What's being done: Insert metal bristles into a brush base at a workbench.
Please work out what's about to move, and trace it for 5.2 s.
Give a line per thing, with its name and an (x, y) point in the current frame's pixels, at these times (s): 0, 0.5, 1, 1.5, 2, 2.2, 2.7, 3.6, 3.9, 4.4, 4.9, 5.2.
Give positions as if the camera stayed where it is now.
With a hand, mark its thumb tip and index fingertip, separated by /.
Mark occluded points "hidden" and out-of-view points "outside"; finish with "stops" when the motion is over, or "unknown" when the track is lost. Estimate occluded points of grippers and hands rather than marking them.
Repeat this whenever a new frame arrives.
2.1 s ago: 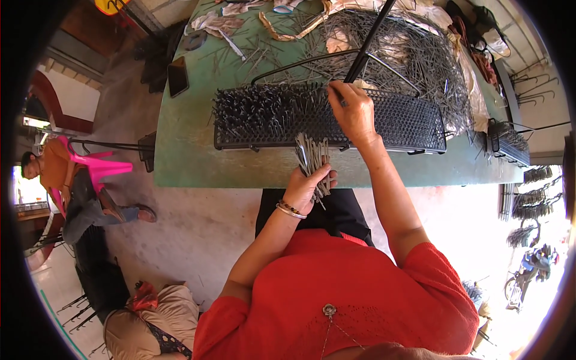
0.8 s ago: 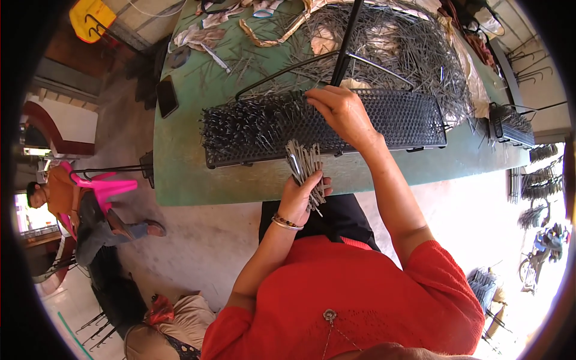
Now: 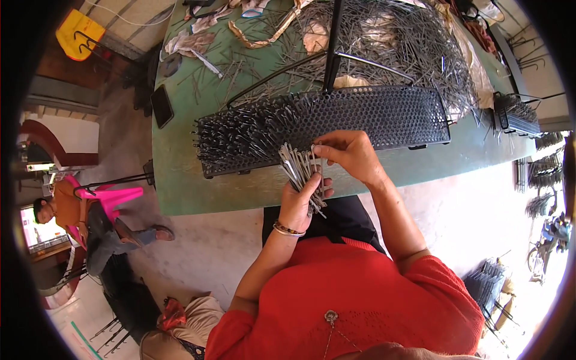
thin metal bristle: (314, 157) (317, 94) hidden hidden hidden hidden hidden hidden hidden hidden hidden hidden
thin metal bristle: hidden hidden hidden hidden hidden (314, 162) (319, 151) (296, 109) hidden hidden hidden hidden
right hand: (319, 149)/(318, 143) (322, 96)/(324, 86) (308, 101)/(310, 92) (307, 109)/(308, 101) (305, 105)/(306, 100) (307, 107)/(309, 101) (314, 143)/(313, 137) (305, 110)/(304, 103) (304, 113)/(304, 106) (308, 118)/(311, 109) (312, 149)/(312, 147) (310, 142)/(310, 141)

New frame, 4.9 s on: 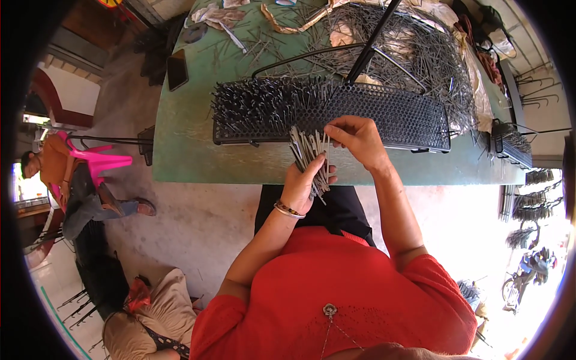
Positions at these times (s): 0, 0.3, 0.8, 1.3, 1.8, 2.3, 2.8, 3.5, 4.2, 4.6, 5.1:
thin metal bristle: (328, 146) (328, 149) (321, 86) (316, 86) hidden hidden hidden hidden hidden hidden hidden
thin metal bristle: hidden hidden hidden hidden hidden (327, 142) (328, 85) hidden hidden hidden hidden
right hand: (329, 130)/(328, 130) (329, 123)/(327, 124) (327, 81)/(328, 76) (320, 85)/(324, 80) (315, 100)/(317, 93) (327, 129)/(327, 130) (332, 86)/(334, 78) (319, 99)/(320, 89) (327, 129)/(328, 124) (332, 129)/(330, 129) (345, 125)/(344, 121)

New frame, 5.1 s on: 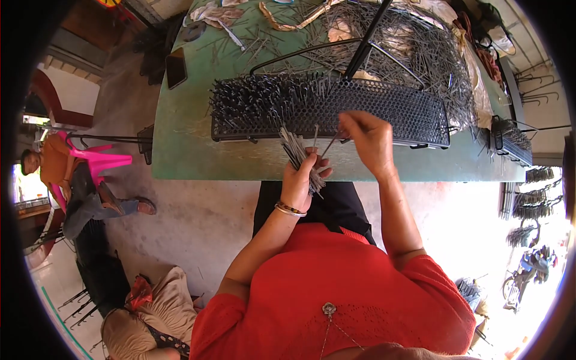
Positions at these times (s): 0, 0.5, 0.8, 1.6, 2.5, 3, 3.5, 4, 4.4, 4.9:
bundle of metal bristles: (301, 159) (310, 159) (311, 159) (214, 157) (283, 177) (305, 189) (302, 192) (300, 192) (295, 190) (295, 188)
thin metal bristle: (329, 145) (331, 81) (326, 82) hidden hidden hidden hidden hidden hidden hidden
thin metal bristle: hidden hidden hidden hidden (289, 145) (323, 145) (305, 84) hidden hidden hidden
left hand: (315, 155)/(317, 152) (323, 159)/(322, 162) (321, 157)/(322, 162) (220, 150)/(218, 149) (290, 175)/(292, 172) (315, 192)/(317, 187) (310, 187)/(315, 185) (311, 187)/(316, 185) (308, 183)/(310, 179) (301, 178)/(306, 174)
right hand: (342, 120)/(341, 117) (336, 83)/(337, 75) (334, 83)/(335, 75) (324, 96)/(323, 87) (292, 149)/(290, 143) (325, 133)/(318, 133) (308, 88)/(312, 73) (300, 96)/(299, 89) (307, 112)/(309, 103) (322, 99)/(323, 89)

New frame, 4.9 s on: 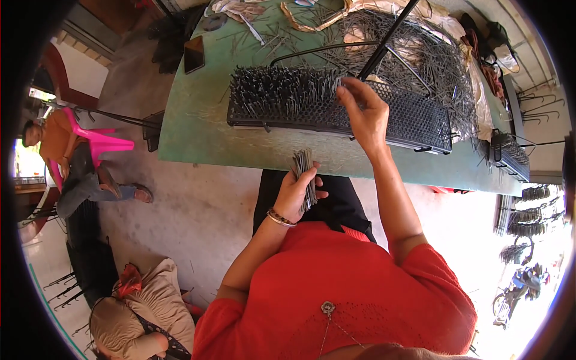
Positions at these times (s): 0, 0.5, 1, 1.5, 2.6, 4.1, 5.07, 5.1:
thin metal bristle: hidden hidden hidden hidden (322, 160) (322, 90) hidden hidden
right hand: (339, 93)/(340, 85) (326, 88)/(327, 78) (321, 97)/(320, 89) (323, 94)/(321, 84) (318, 135)/(318, 138) (328, 90)/(330, 85) (333, 82)/(335, 76) (332, 81)/(333, 75)

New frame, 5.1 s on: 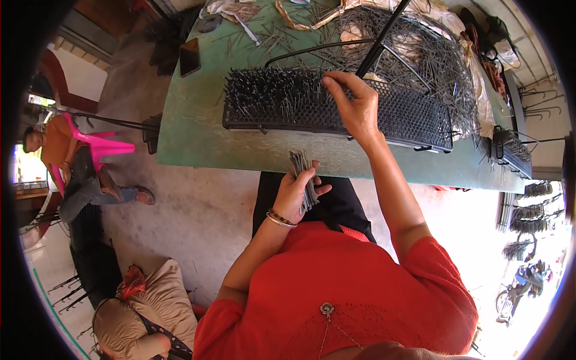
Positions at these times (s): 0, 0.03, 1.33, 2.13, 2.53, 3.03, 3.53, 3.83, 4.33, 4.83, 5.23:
thin metal bristle: hidden hidden (315, 162) (324, 85) hidden hidden hidden hidden hidden hidden hidden
thin metal bristle: hidden hidden hidden hidden hidden hidden hidden hidden hidden (312, 152) (320, 89)
left hand: (310, 168)/(314, 164) (311, 168)/(315, 164) (310, 164)/(316, 159) (311, 166)/(318, 164) (312, 166)/(319, 166) (309, 165)/(312, 163) (321, 175)/(321, 168) (318, 173)/(317, 167) (318, 173)/(315, 166) (311, 165)/(308, 160) (311, 169)/(310, 163)
right hand: (328, 82)/(330, 75) (326, 81)/(328, 75) (310, 140)/(311, 138) (328, 87)/(330, 79) (319, 96)/(320, 90) (310, 133)/(311, 127) (343, 84)/(343, 80) (339, 84)/(340, 78) (325, 98)/(327, 91) (314, 143)/(313, 140) (325, 90)/(325, 81)

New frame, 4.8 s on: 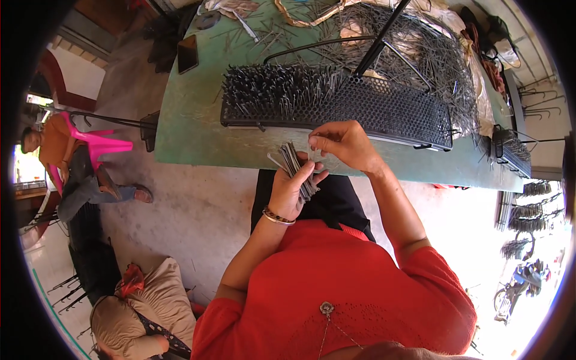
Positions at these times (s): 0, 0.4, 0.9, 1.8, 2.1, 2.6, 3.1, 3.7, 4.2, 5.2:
thin metal bristle: (311, 150) (320, 87) hidden hidden hidden hidden hidden hidden hidden hidden
thin metal bristle: hidden hidden hidden (314, 150) (313, 149) (313, 149) (313, 149) (310, 154) (322, 81) hidden
left hand: (310, 164)/(308, 158) (310, 167)/(309, 161) (312, 170)/(312, 162) (312, 170)/(313, 162) (312, 169)/(312, 162) (311, 169)/(312, 162) (312, 169)/(312, 162) (307, 164)/(308, 158) (314, 169)/(323, 166) (313, 171)/(323, 168)
right hand: (314, 141)/(312, 138) (325, 88)/(325, 79) (308, 88)/(308, 79) (300, 96)/(301, 90) (300, 97)/(301, 90) (304, 92)/(306, 89) (303, 93)/(310, 97) (308, 139)/(307, 135) (325, 84)/(327, 73) (315, 107)/(317, 97)

